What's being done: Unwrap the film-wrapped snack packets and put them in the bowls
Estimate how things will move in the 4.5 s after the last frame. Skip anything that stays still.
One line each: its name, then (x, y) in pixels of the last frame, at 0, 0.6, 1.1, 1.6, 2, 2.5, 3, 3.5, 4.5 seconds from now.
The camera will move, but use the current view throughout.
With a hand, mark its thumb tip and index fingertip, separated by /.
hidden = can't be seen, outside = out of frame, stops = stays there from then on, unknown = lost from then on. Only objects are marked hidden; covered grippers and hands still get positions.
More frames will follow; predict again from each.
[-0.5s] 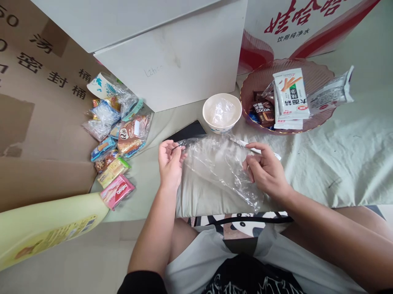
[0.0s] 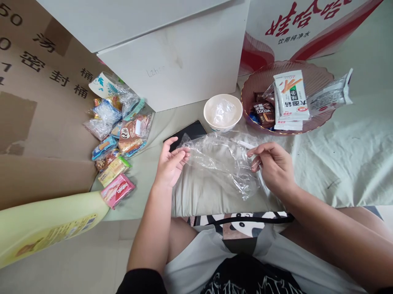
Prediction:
clear plastic film sheet: (222, 161) (215, 162) (222, 171) (237, 210) (226, 170) (225, 166) (222, 167) stops
left hand: (187, 152)/(178, 138) (180, 149)/(175, 142) (171, 149)/(168, 160) (207, 166)/(201, 176) (178, 146)/(199, 138) (222, 171)/(199, 138) (213, 161)/(212, 150) (216, 164)/(208, 152) (216, 165)/(206, 158)
right hand: (256, 149)/(257, 154) (251, 152)/(246, 147) (257, 157)/(247, 149) (247, 187)/(235, 163) (233, 167)/(234, 146) (233, 171)/(236, 140) (236, 167)/(228, 164) (235, 169)/(227, 159) (236, 169)/(229, 159)

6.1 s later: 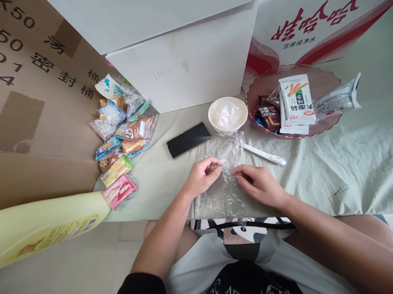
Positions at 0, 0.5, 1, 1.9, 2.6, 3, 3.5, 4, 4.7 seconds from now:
left hand: (222, 169)/(221, 168) (222, 169)/(221, 168) (222, 169)/(222, 168) (222, 170)/(222, 170) (223, 171)/(223, 170) (223, 171)/(223, 171) (216, 165)/(216, 168) (221, 174)/(220, 176) (217, 167)/(211, 161)
right hand: (237, 176)/(232, 177) (236, 176)/(231, 178) (237, 177)/(230, 179) (235, 180)/(230, 182) (235, 180)/(229, 183) (234, 180)/(228, 183) (237, 176)/(231, 176) (239, 177)/(239, 159) (234, 176)/(238, 179)

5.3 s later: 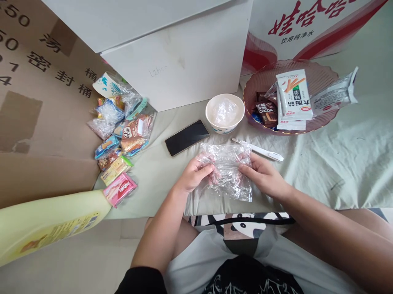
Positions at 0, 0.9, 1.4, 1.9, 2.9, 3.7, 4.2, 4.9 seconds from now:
clear plastic film sheet: (227, 170) (229, 166) (227, 171) (226, 173) (221, 177) (223, 179) (202, 168) (206, 150)
left hand: (216, 166)/(214, 163) (219, 169)/(223, 165) (216, 170)/(220, 170) (217, 168)/(217, 169) (222, 171)/(220, 170) (222, 170)/(220, 170) (198, 157)/(195, 155) (208, 152)/(194, 139)
right hand: (235, 166)/(234, 164) (237, 165)/(236, 148) (235, 174)/(231, 160) (234, 176)/(235, 175) (229, 185)/(218, 177) (231, 177)/(229, 178) (236, 171)/(238, 177) (233, 175)/(231, 175)

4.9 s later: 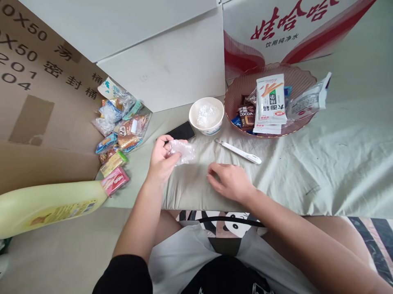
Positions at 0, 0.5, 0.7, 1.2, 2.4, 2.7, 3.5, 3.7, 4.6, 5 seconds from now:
clear plastic film sheet: (182, 151) (208, 112) stops
film-wrapped pink snack packet: (115, 181) (115, 181) (115, 181) (115, 181) (127, 191) (173, 167) (186, 182) (192, 178) (189, 175) (191, 186)
white utility knife: (239, 152) (239, 152) (239, 152) (229, 149) (234, 149) (211, 162) (232, 156) stops
left hand: (184, 153)/(173, 141) (204, 108)/(204, 105) (208, 112)/(212, 113) (163, 121)/(167, 117) (128, 180)/(136, 166) (165, 156)/(179, 147) (180, 175)/(194, 153) (184, 168)/(204, 155) (178, 159)/(198, 151) (193, 181)/(210, 167)
right hand: (210, 175)/(210, 175) (215, 167)/(214, 169) (218, 162)/(218, 166) (234, 155)/(230, 152) (232, 156)/(229, 148) (216, 170)/(209, 164) (205, 187)/(201, 172) (206, 177)/(206, 178) (200, 191)/(201, 187) (218, 166)/(220, 170)

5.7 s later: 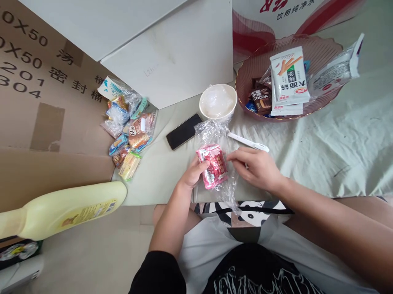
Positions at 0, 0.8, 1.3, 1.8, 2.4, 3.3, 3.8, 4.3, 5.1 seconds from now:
left hand: (209, 160)/(216, 149) (201, 147)/(216, 151) (198, 145)/(207, 137) (197, 147)/(207, 137) (196, 145)/(207, 137) (201, 147)/(210, 141) (199, 145)/(208, 143) (201, 146)/(209, 146) (203, 151)/(214, 150)
right hand: (233, 159)/(224, 160) (223, 164)/(223, 149) (225, 162)/(219, 148) (224, 164)/(220, 151) (224, 163)/(223, 161) (231, 159)/(228, 164) (228, 156)/(229, 154) (227, 158)/(226, 155) (222, 160)/(228, 155)

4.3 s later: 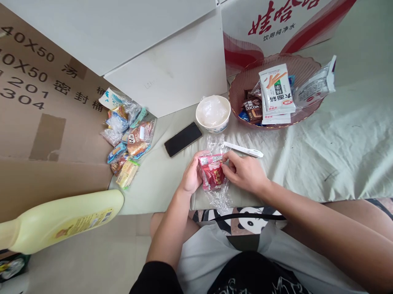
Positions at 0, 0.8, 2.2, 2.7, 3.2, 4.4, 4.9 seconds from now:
left hand: (198, 153)/(206, 154) (200, 159)/(211, 157) (202, 159)/(208, 157) (203, 157)/(209, 158) (203, 158)/(209, 159) (216, 170)/(205, 158) (200, 157)/(200, 160)

